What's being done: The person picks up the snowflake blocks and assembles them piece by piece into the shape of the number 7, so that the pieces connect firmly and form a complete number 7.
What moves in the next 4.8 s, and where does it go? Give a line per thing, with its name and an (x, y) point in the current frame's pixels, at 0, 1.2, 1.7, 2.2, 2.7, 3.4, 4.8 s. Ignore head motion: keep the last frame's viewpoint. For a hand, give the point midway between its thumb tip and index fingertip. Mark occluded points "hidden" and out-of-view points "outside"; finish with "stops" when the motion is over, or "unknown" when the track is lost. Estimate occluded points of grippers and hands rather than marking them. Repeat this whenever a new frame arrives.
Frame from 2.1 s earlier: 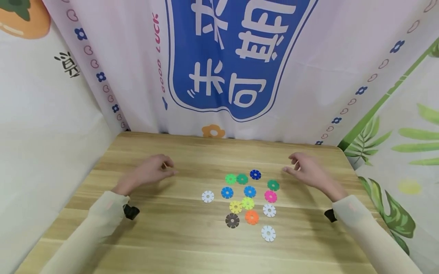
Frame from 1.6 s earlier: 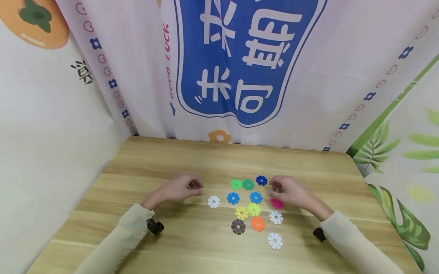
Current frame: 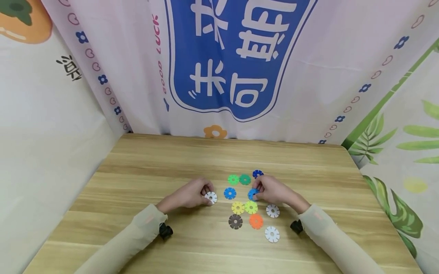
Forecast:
white snowflake block: (211, 198) (218, 186) (222, 182) (226, 183) (229, 188) (231, 190) (233, 186)
blue snowflake block: (253, 194) (249, 185) (246, 181) (243, 183) stops
left hand: (206, 199) (208, 185) (212, 181) (216, 183) (218, 186) (221, 189) (225, 185)
right hand: (247, 194) (247, 184) (244, 182) (241, 184) (240, 188) stops

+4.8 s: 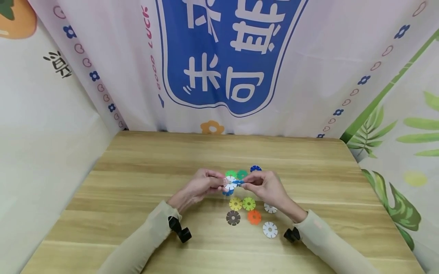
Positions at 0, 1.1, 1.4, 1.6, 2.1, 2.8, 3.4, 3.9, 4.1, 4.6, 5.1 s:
white snowflake block: (230, 183) (222, 187) (222, 187) (221, 187) (220, 187) (221, 184) (222, 187) stops
blue snowflake block: (238, 182) (231, 187) (232, 187) (231, 187) (230, 187) (230, 184) (232, 186) stops
dark green snowflake block: hidden (274, 180) (274, 181) (274, 181) (267, 177) (246, 184) (244, 187) stops
left hand: (221, 182) (214, 186) (214, 185) (213, 185) (212, 185) (212, 183) (215, 185) stops
right hand: (236, 186) (272, 179) (268, 182) (268, 183) (260, 180) (244, 186) (242, 185) (241, 189) (240, 190) (239, 189) (241, 185)

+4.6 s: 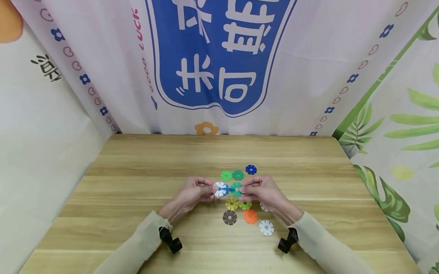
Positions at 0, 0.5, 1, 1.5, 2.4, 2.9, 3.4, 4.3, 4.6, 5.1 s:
white snowflake block: (220, 189) (221, 187) (210, 187) (211, 188) (211, 188) (211, 182) (212, 181) (213, 185) stops
blue snowflake block: (229, 189) (230, 187) (220, 187) (221, 187) (220, 187) (220, 181) (221, 180) (221, 183) stops
dark green snowflake block: (237, 190) (238, 187) (228, 187) (228, 188) (229, 188) (228, 181) (230, 180) (230, 184) stops
pink snowflake block: (266, 193) (266, 193) (266, 193) (267, 192) (261, 190) (251, 178) (244, 179) (240, 183) stops
left hand: (211, 189) (212, 188) (202, 186) (203, 187) (203, 187) (202, 182) (204, 181) (205, 184) stops
right hand: (235, 189) (236, 185) (255, 190) (260, 193) (256, 188) (247, 178) (242, 180) (239, 185) stops

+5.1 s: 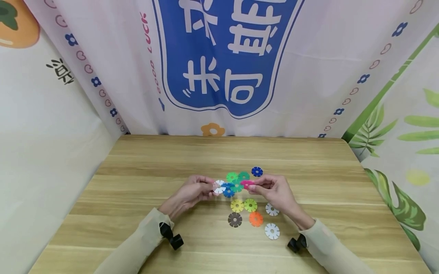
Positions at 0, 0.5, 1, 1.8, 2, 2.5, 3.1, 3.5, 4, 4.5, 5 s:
white snowflake block: (219, 186) (220, 188) (214, 184) (215, 169) (211, 168) (208, 166) (206, 166) (204, 165) (202, 164) (205, 167) (205, 167)
blue snowflake block: (228, 185) (228, 186) (222, 184) (221, 176) (218, 175) (214, 172) (213, 172) (211, 170) (210, 169) (213, 172) (213, 172)
dark green snowflake block: (237, 186) (237, 187) (231, 184) (227, 183) (224, 181) (220, 178) (219, 177) (217, 176) (217, 173) (219, 175) (220, 175)
pink snowflake block: (247, 183) (245, 183) (241, 184) (233, 188) (230, 187) (228, 184) (226, 183) (225, 180) (224, 178) (228, 180) (228, 179)
white snowflake block: (272, 209) (272, 209) (272, 209) (272, 208) (272, 208) (271, 208) (269, 207) (257, 197) (242, 191) (239, 186) (240, 185)
left hand: (211, 187) (212, 188) (207, 179) (219, 184) (215, 183) (212, 181) (211, 180) (209, 179) (208, 177) (211, 179) (212, 180)
right hand: (244, 187) (243, 188) (239, 185) (230, 194) (237, 195) (265, 206) (262, 207) (253, 194) (240, 189) (238, 186) (238, 185)

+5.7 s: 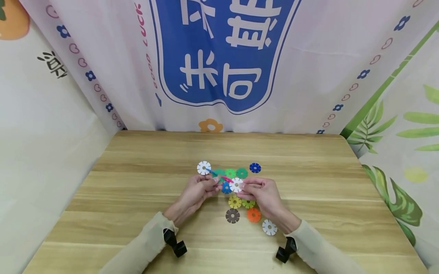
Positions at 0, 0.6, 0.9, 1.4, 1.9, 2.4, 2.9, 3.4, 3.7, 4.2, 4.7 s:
white snowflake block: (204, 167) (206, 163) (208, 159) (208, 164) (213, 152) (205, 154) (200, 154) (209, 149) (212, 151) (216, 151) (217, 151)
blue snowflake block: (212, 172) (213, 169) (214, 166) (214, 170) (218, 159) (210, 162) (204, 161) (211, 157) (213, 158) (216, 158) (218, 158)
dark green snowflake block: (219, 176) (221, 172) (220, 171) (221, 175) (223, 165) (215, 167) (207, 167) (212, 164) (213, 165) (217, 165) (219, 165)
pink snowflake block: (228, 180) (228, 176) (227, 176) (228, 181) (228, 172) (219, 175) (211, 174) (214, 173) (214, 174) (218, 174) (221, 175)
white snowflake block: (237, 185) (236, 182) (234, 183) (235, 187) (234, 178) (225, 181) (216, 180) (215, 180) (215, 181) (219, 182) (222, 182)
navy blue snowflake block: (255, 167) (255, 167) (255, 167) (255, 167) (255, 167) (255, 167) (254, 168) (259, 169) (260, 172) (248, 177) (236, 183)
left hand: (212, 182) (213, 177) (212, 172) (213, 178) (216, 176) (215, 181) (207, 181) (207, 179) (207, 179) (211, 180) (213, 180)
right hand: (235, 185) (234, 183) (233, 184) (233, 188) (232, 181) (230, 182) (250, 167) (253, 170) (255, 171) (245, 177) (234, 184)

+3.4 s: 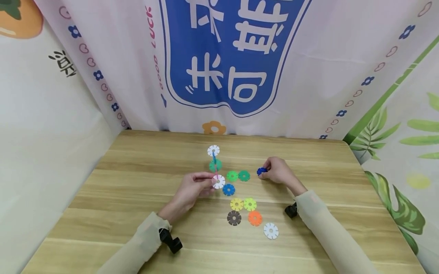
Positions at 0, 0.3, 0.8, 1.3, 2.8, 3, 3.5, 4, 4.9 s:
white snowflake block: (213, 151) (216, 153) (219, 152) (221, 152) (229, 152) (229, 152) (228, 154) (232, 158) (225, 153)
blue snowflake block: (215, 158) (216, 159) (220, 159) (222, 159) (229, 159) (228, 160) (228, 161) (231, 165) (224, 161)
dark green snowflake block: (215, 165) (216, 166) (221, 167) (222, 167) (229, 168) (228, 168) (228, 170) (231, 174) (223, 169)
pink snowflake block: (217, 174) (217, 175) (221, 176) (224, 176) (229, 177) (228, 178) (228, 180) (230, 184) (221, 178)
white snowflake block: (218, 181) (218, 182) (222, 183) (225, 184) (228, 184) (227, 186) (228, 188) (229, 192) (221, 186)
navy blue snowflake block: (262, 172) (263, 175) (251, 179) (240, 184) (238, 183) (238, 185) (238, 187) (238, 192) (231, 185)
left hand: (210, 180) (210, 180) (214, 181) (216, 182) (221, 182) (221, 184) (221, 186) (223, 190) (214, 183)
right hand: (256, 173) (258, 173) (248, 179) (237, 185) (234, 185) (234, 188) (236, 190) (236, 196) (243, 179)

